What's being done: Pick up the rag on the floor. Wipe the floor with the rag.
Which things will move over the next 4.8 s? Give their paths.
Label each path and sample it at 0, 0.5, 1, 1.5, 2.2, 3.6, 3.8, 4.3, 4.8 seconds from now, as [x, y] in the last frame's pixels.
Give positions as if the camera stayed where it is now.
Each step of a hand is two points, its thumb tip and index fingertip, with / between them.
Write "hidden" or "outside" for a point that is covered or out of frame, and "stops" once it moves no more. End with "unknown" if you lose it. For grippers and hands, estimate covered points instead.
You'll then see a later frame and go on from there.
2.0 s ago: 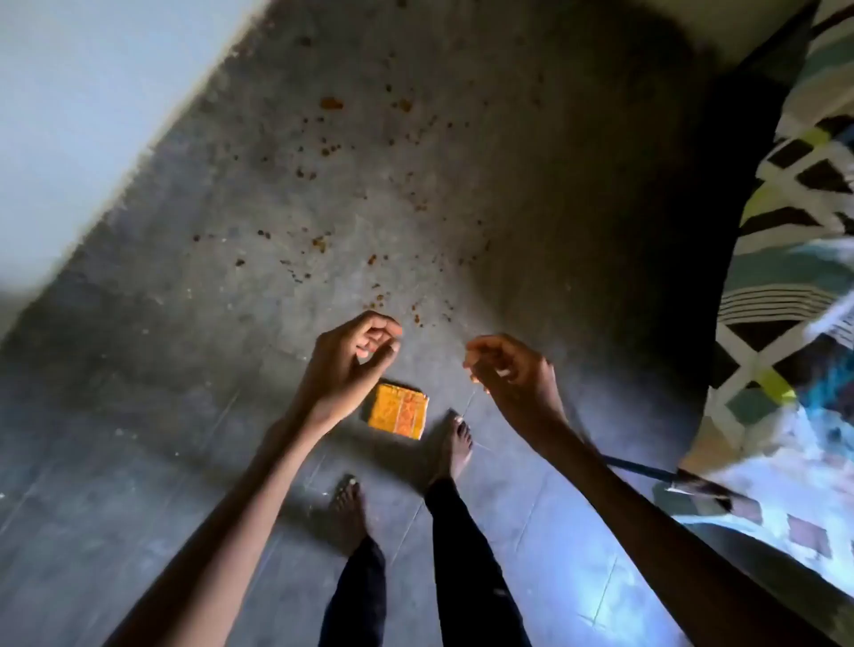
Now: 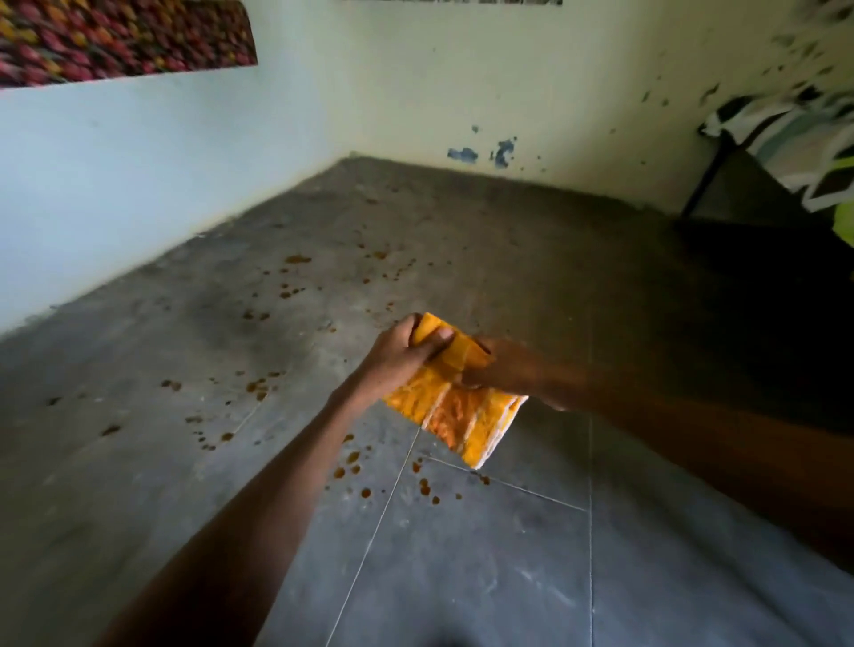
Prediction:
orange folded rag: [454, 391] [479, 438] [469, 459] [470, 457] [432, 424] [365, 423] [313, 452] [287, 432] [227, 426]
left hand: [450, 329]/[437, 340] [476, 410]/[479, 425] [450, 451]/[446, 445] [396, 443]/[386, 413] [347, 442]/[371, 415] [248, 495]/[233, 462] [216, 485]/[209, 458] [159, 450]/[117, 440] [122, 457]/[97, 447]
right hand: [453, 377]/[454, 360] [491, 393]/[452, 417] [489, 435]/[491, 429] [441, 427]/[481, 409] [403, 419]/[420, 385] [332, 420]/[347, 386] [279, 452]/[291, 409] [251, 433]/[258, 397] [195, 438]/[191, 400]

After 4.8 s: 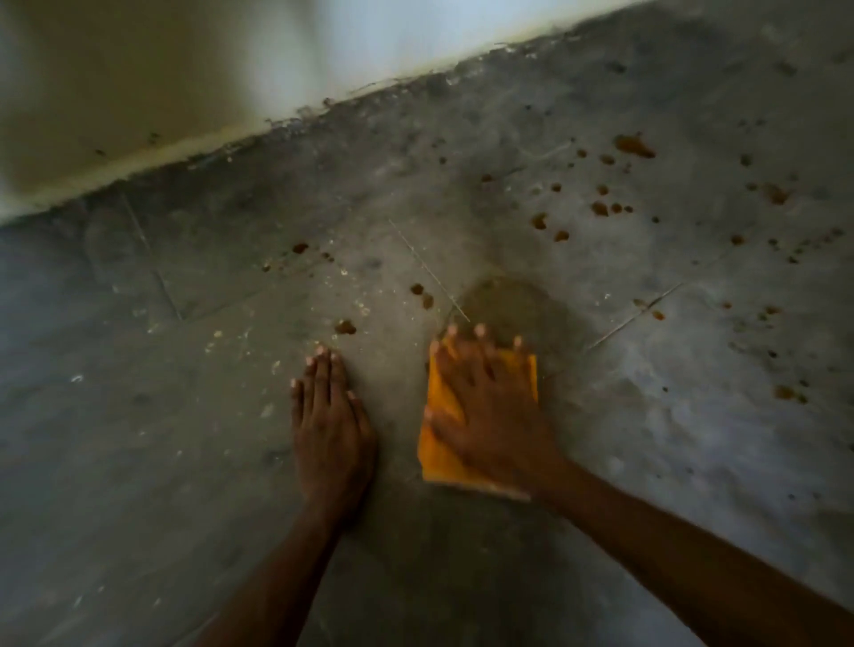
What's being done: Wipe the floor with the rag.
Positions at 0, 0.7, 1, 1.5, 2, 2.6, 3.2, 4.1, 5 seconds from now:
orange folded rag: [479, 419] [491, 424] [432, 413] [349, 330] [312, 316] [359, 245] [400, 411] [592, 330] [491, 222]
left hand: [351, 392]/[330, 355] [299, 365]/[277, 329] [283, 353]/[253, 316] [266, 354]/[252, 318] [256, 351]/[232, 317] [248, 344]/[212, 309] [265, 348]/[229, 310] [473, 323]/[433, 257] [447, 295]/[397, 207]
right hand: [434, 409]/[445, 345] [451, 398]/[461, 343] [391, 389]/[412, 330] [308, 313]/[327, 258] [266, 313]/[269, 265] [321, 226]/[334, 191] [354, 394]/[372, 329] [553, 331]/[543, 276] [453, 224]/[442, 185]

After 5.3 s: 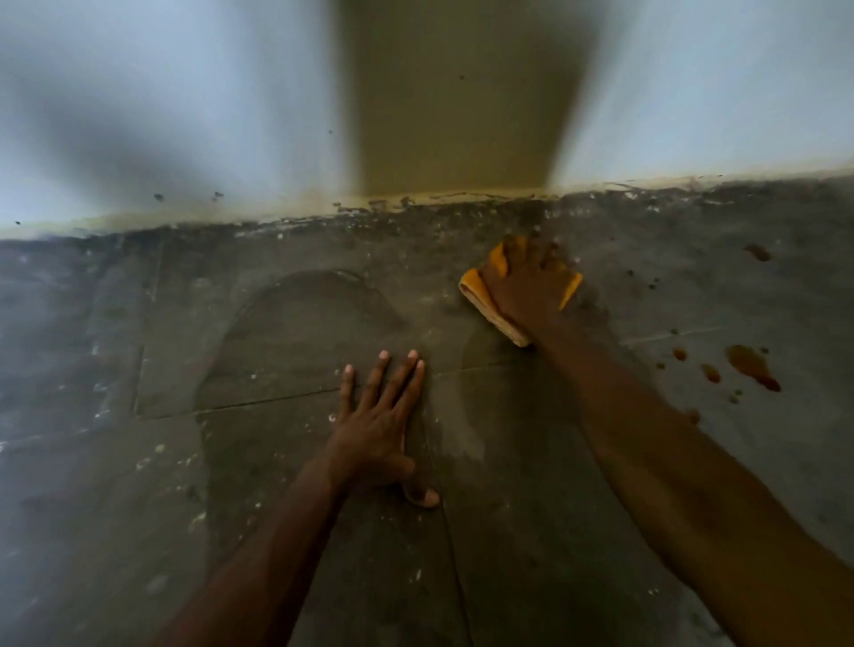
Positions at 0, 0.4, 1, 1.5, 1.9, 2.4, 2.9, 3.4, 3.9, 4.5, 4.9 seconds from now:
orange folded rag: [518, 293] [531, 313] [448, 304] outside outside [700, 614] outside outside outside outside outside
left hand: [437, 492]/[420, 358] [442, 489]/[403, 358] [441, 500]/[391, 357] [439, 496]/[430, 390] outside/[601, 600] outside/[588, 614] outside outside outside outside outside
right hand: [485, 266]/[513, 239] [501, 283]/[521, 259] [408, 288]/[424, 255] outside/[559, 573] [701, 637]/[717, 576] [680, 579]/[692, 517] outside outside outside outside outside

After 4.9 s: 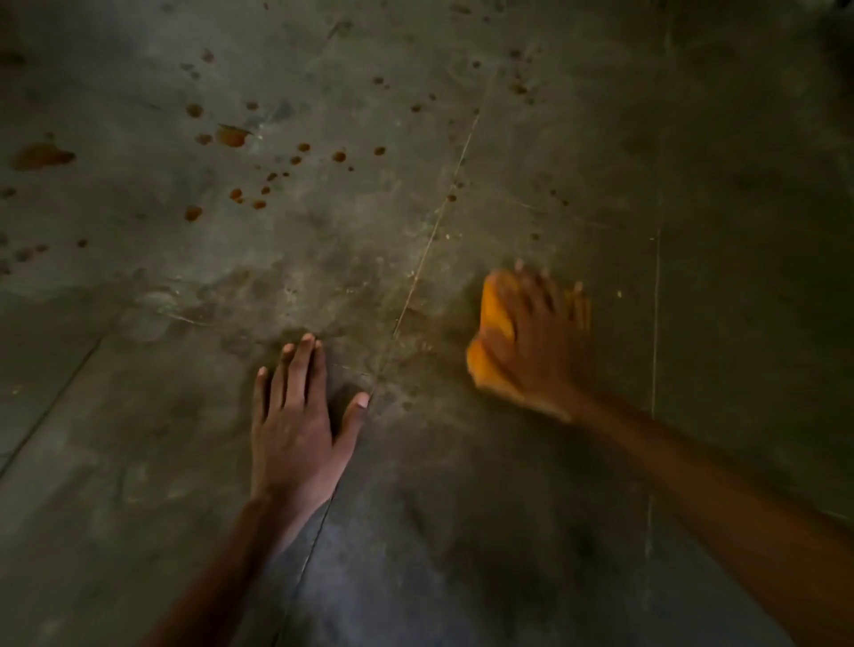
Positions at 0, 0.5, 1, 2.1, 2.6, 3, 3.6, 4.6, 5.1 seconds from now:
orange folded rag: [528, 345] [576, 275] [426, 235] [149, 303] [36, 269] outside outside outside [81, 225]
left hand: [359, 396]/[317, 348] [363, 353]/[335, 322] [188, 330]/[161, 305] [22, 297]/outside outside outside outside outside outside
right hand: [481, 334]/[498, 279] [537, 233]/[576, 217] [379, 211]/[409, 175] [109, 319]/[90, 261] outside outside outside outside [2, 233]/[16, 198]

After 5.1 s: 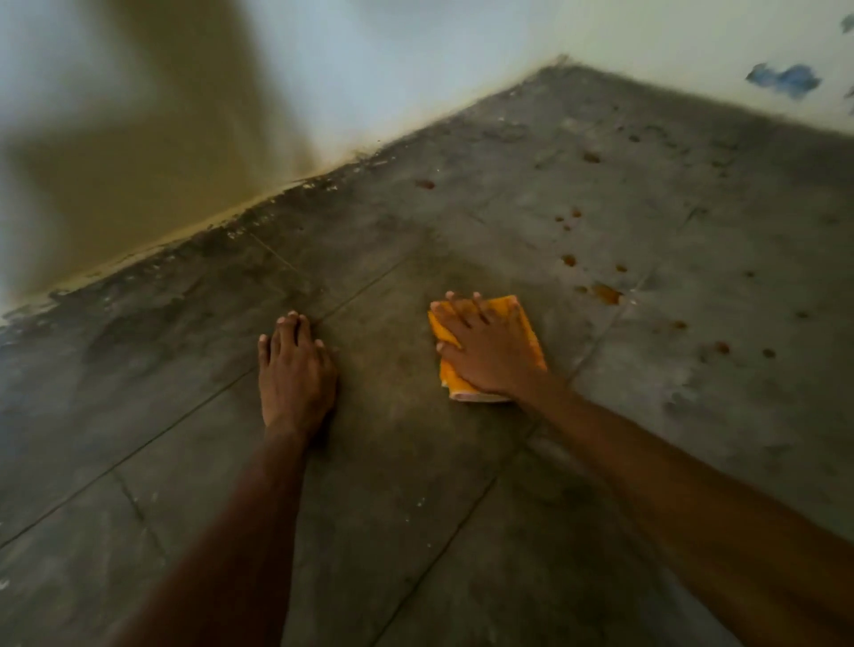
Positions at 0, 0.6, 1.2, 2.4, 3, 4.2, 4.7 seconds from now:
orange folded rag: [487, 348] [655, 456] outside outside [767, 360] [629, 349] [580, 281]
left hand: [319, 343]/[300, 318] [555, 532]/[529, 436] outside/[604, 536] [780, 519]/[720, 387] [645, 478]/[598, 359] [561, 409]/[499, 306] [538, 393]/[484, 301]
right hand: [441, 342]/[436, 305] [611, 445]/[591, 396] [835, 616]/[805, 560] outside [732, 335]/[730, 304] [598, 338]/[577, 307] [550, 264]/[544, 237]

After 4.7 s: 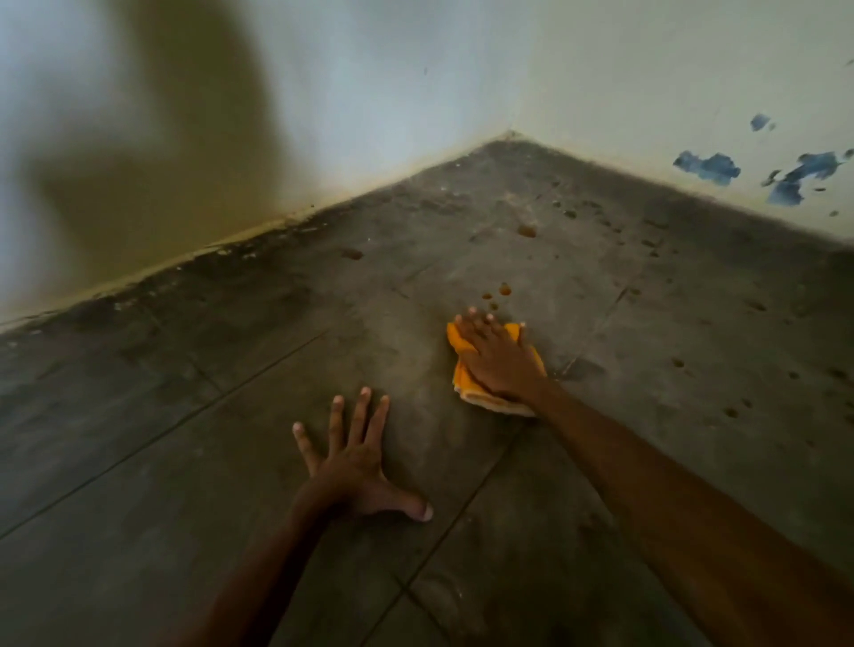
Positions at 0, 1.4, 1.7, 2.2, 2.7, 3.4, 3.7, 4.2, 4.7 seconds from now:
orange folded rag: [496, 368] outside hidden hidden outside outside outside outside outside
left hand: [430, 514]/[384, 395] outside unknown
right hand: [463, 349]/[461, 319] outside unknown

